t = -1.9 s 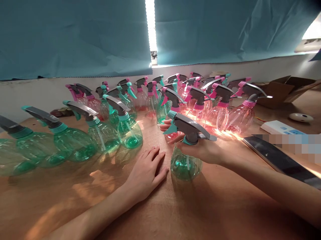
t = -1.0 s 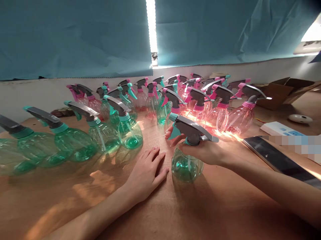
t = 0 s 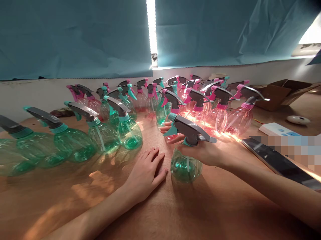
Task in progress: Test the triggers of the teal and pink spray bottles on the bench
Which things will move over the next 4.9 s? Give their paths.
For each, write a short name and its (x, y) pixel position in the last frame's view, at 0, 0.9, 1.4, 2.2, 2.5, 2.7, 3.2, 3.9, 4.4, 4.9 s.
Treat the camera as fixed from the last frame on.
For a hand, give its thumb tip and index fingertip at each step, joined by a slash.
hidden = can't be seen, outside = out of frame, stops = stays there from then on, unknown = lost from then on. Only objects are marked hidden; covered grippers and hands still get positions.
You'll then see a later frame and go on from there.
right hand: (180, 148)/(167, 147) (176, 147)/(161, 126) (177, 147)/(162, 137) (180, 148)/(167, 142) (181, 149)/(167, 140) (181, 149)/(168, 142) (180, 149)/(158, 132) (175, 150)/(161, 130) (177, 149)/(159, 132) (177, 148)/(159, 133)

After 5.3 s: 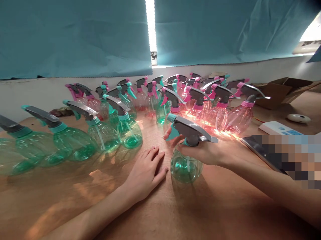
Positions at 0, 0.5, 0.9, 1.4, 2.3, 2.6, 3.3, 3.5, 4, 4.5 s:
teal spray bottle: (188, 150) (189, 151) (188, 150) (187, 150) (176, 143) (156, 130) (151, 123) stops
pink spray bottle: (175, 113) (175, 113) (175, 113) (175, 113) (175, 113) (175, 113) (175, 113) (175, 113) (172, 118) (186, 141)
left hand: (166, 167)/(166, 153) (166, 167)/(166, 153) (166, 167)/(166, 153) (166, 166)/(165, 155) (159, 171)/(160, 159) (147, 177)/(150, 163) (147, 178)/(150, 164) (147, 178)/(150, 163) (146, 175)/(150, 165) (167, 174)/(160, 151)
right hand: (180, 148)/(164, 138) (182, 150)/(173, 150) (176, 148)/(157, 131) (171, 146)/(161, 137) (178, 162)/(179, 137) (155, 141)/(162, 124) (151, 132)/(156, 114) (164, 129)/(166, 120) (167, 126)/(178, 110) (177, 149)/(184, 128)

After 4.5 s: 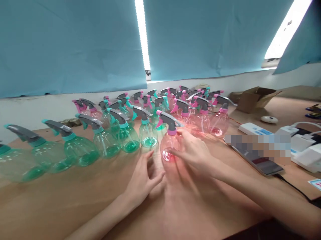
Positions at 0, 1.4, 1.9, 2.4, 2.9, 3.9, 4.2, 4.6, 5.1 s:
pink spray bottle: (171, 139) (179, 146) (178, 142) (178, 142) (179, 142) stops
left hand: (161, 171)/(155, 152) (170, 174)/(168, 152) (165, 174)/(165, 158) (164, 173)/(166, 160) (165, 173)/(166, 160) (165, 174)/(167, 162) stops
right hand: (169, 149)/(174, 132) (169, 140)/(159, 133) (173, 138)/(169, 136) (173, 138)/(172, 136) (170, 142)/(161, 128) (171, 141)/(161, 131) (172, 140)/(161, 128) (175, 140)/(168, 135) (177, 142)/(174, 138)

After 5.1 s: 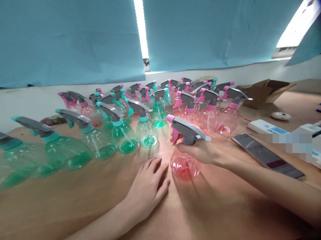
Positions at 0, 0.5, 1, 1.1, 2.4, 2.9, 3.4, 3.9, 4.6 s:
right hand: (182, 145)/(179, 141) (173, 145)/(158, 128) (172, 146)/(156, 130) (174, 147)/(157, 129) (176, 147)/(163, 138) (179, 147)/(177, 141) (176, 144)/(161, 133) (173, 143)/(155, 141) (175, 144)/(157, 129)

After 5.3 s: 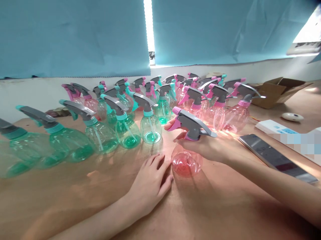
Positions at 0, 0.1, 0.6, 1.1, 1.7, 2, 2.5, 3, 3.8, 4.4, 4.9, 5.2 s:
pink spray bottle: (190, 143) (189, 143) (191, 143) (191, 143) (191, 143) (192, 142) (192, 143) (192, 142) (193, 144) (189, 143) (188, 141) (176, 124)
right hand: (181, 141)/(165, 127) (181, 141)/(165, 131) (185, 141)/(179, 137) (184, 142)/(167, 132) (179, 138)/(168, 125) (181, 136)/(168, 124) (185, 138)/(183, 141) (187, 141)/(183, 141) (184, 140)/(170, 130) (171, 139)/(170, 130) (187, 146)/(190, 136) (172, 127)/(179, 117)

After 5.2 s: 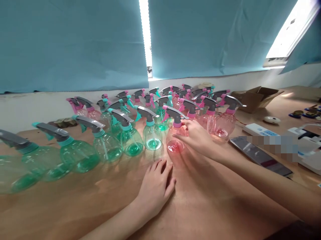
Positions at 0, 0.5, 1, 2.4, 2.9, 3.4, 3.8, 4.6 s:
pink spray bottle: (176, 132) (172, 127) (172, 124) stops
pink spray bottle: (190, 118) (190, 118) (190, 118) (194, 156) (191, 153) (188, 152) (185, 150) (185, 152)
left hand: (172, 178)/(174, 166) (172, 178)/(174, 166) (171, 177)/(173, 165) (195, 179)/(184, 150) (177, 182)/(175, 161) (169, 175)/(168, 161) stops
right hand: (173, 134)/(178, 125) (168, 127)/(174, 122) (197, 125)/(199, 123) (182, 154)/(170, 134) (178, 146)/(179, 144) (176, 144)/(189, 144) (173, 142)/(171, 143) (178, 149)/(167, 139)

